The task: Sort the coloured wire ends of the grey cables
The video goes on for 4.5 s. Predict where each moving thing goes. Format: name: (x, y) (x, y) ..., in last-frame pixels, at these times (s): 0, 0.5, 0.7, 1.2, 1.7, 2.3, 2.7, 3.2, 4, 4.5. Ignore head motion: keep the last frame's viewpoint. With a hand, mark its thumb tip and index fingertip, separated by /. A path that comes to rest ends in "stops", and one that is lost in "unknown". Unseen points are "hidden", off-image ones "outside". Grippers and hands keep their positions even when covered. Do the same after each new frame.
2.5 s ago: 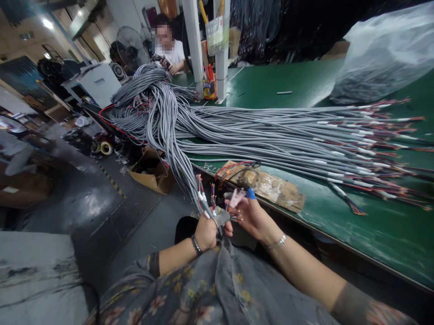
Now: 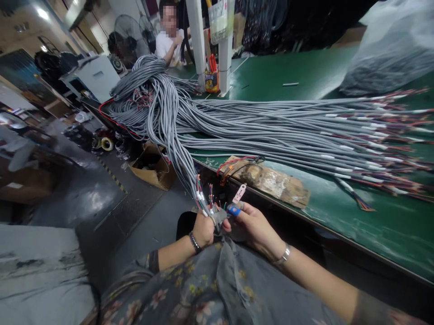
left hand: (226, 207)/(225, 220) (224, 209)/(220, 217) (228, 211)/(222, 213) (229, 206)/(226, 209) (235, 209)/(232, 212) (232, 207)/(227, 209) (231, 203)/(225, 206) (235, 206)/(229, 211) (241, 221)/(231, 228) (241, 219)/(232, 227)
right hand: (229, 208)/(235, 214) (241, 201)/(243, 208) (244, 191)/(233, 199) (246, 183)/(233, 193) (246, 183)/(231, 193) (244, 188)/(236, 199) (247, 185)/(234, 196) (243, 182)/(230, 197) (232, 211)/(232, 216) (229, 212)/(234, 216)

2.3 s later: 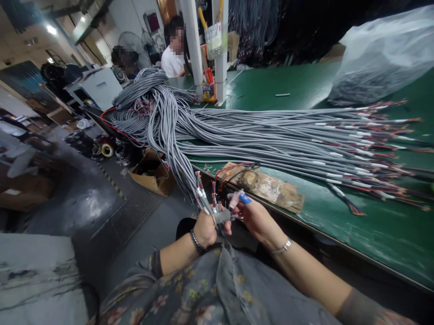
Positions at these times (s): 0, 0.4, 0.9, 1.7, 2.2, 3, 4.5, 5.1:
left hand: (229, 212)/(225, 214) (228, 208)/(223, 211) (232, 211)/(227, 216) (238, 226)/(230, 234) (238, 224)/(230, 232) (228, 215)/(224, 218) (228, 213)/(224, 216) (232, 210)/(226, 213)
right hand: (240, 193)/(234, 204) (243, 191)/(231, 202) (239, 188)/(228, 202) (229, 216)/(230, 222) (227, 217)/(232, 221) (244, 197)/(232, 203) (241, 193)/(234, 198) (240, 192)/(231, 202)

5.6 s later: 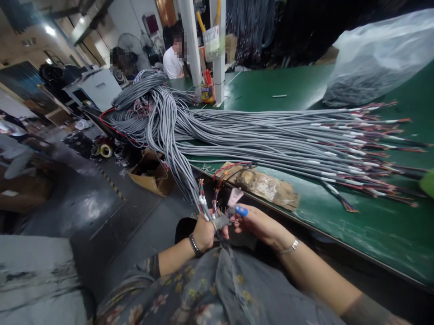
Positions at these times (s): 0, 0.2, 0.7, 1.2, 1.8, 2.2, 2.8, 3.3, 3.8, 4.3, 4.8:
left hand: (228, 215)/(225, 223) (234, 221)/(228, 229) (233, 218)/(228, 227) (223, 213)/(220, 217) (229, 210)/(226, 214) (233, 210)/(228, 215) (225, 211)/(222, 217) (230, 207)/(227, 214) (232, 207)/(229, 216) (227, 216)/(225, 223) (235, 222)/(230, 231)
right hand: (235, 208)/(231, 214) (226, 216)/(230, 219) (230, 216)/(234, 219) (240, 197)/(239, 206) (241, 191)/(238, 204) (241, 189)/(226, 197) (239, 190)/(232, 199) unknown

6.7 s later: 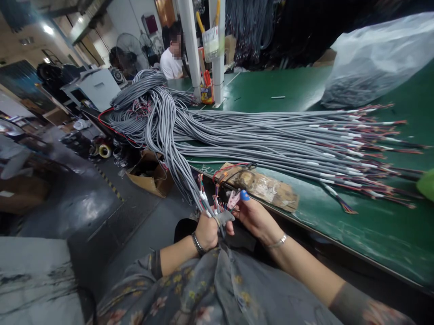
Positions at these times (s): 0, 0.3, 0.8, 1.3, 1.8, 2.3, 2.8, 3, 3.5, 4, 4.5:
left hand: (232, 210)/(229, 217) (232, 212)/(227, 219) (227, 210)/(223, 216) (227, 209)/(227, 217) (225, 213)/(223, 217) (224, 206)/(222, 210) (225, 205)/(223, 212) (226, 208)/(223, 214) (224, 210)/(222, 216) (220, 210)/(223, 216) (239, 240)/(236, 234)
right hand: (241, 191)/(234, 201) (240, 190)/(231, 199) (237, 195)/(231, 200) (239, 195)/(233, 200) (241, 198)/(232, 205) (236, 195)/(232, 201) (239, 192)/(233, 197) (238, 193)/(233, 194) (241, 192)/(233, 197) (242, 203)/(237, 208) (233, 232)/(232, 226)

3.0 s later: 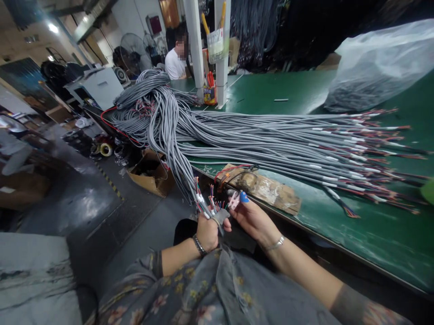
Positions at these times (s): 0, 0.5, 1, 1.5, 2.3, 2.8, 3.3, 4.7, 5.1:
left hand: (228, 209)/(225, 215) (226, 211)/(224, 216) (222, 211)/(224, 217) (240, 241)/(238, 235) (202, 228)/(213, 228) (207, 219)/(214, 229) (221, 220)/(223, 216) (232, 224)/(225, 231) (221, 213)/(217, 223)
right hand: (240, 194)/(234, 195) (243, 193)/(235, 198) (244, 204)/(239, 209) (235, 233)/(233, 227) (246, 232)/(241, 234) (236, 232)/(230, 233) (231, 226)/(229, 232) (222, 218)/(229, 223) (227, 218)/(229, 225)

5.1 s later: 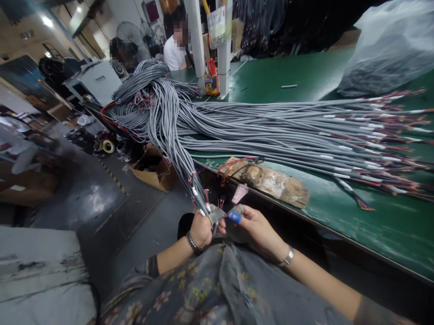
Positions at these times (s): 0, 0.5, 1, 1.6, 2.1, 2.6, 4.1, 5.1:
left hand: (224, 208)/(220, 218) (229, 211)/(226, 224) (228, 211)/(223, 225) (226, 209)/(223, 221) (225, 209)/(221, 219) (229, 213)/(223, 223) (239, 213)/(229, 216) (239, 208)/(230, 214)
right hand: (230, 213)/(233, 219) (226, 209)/(230, 214) (227, 208)/(229, 215) (227, 210)/(230, 216) (228, 219)/(234, 222) (223, 212)/(227, 215) (249, 183)/(234, 195) (245, 187)/(232, 192)

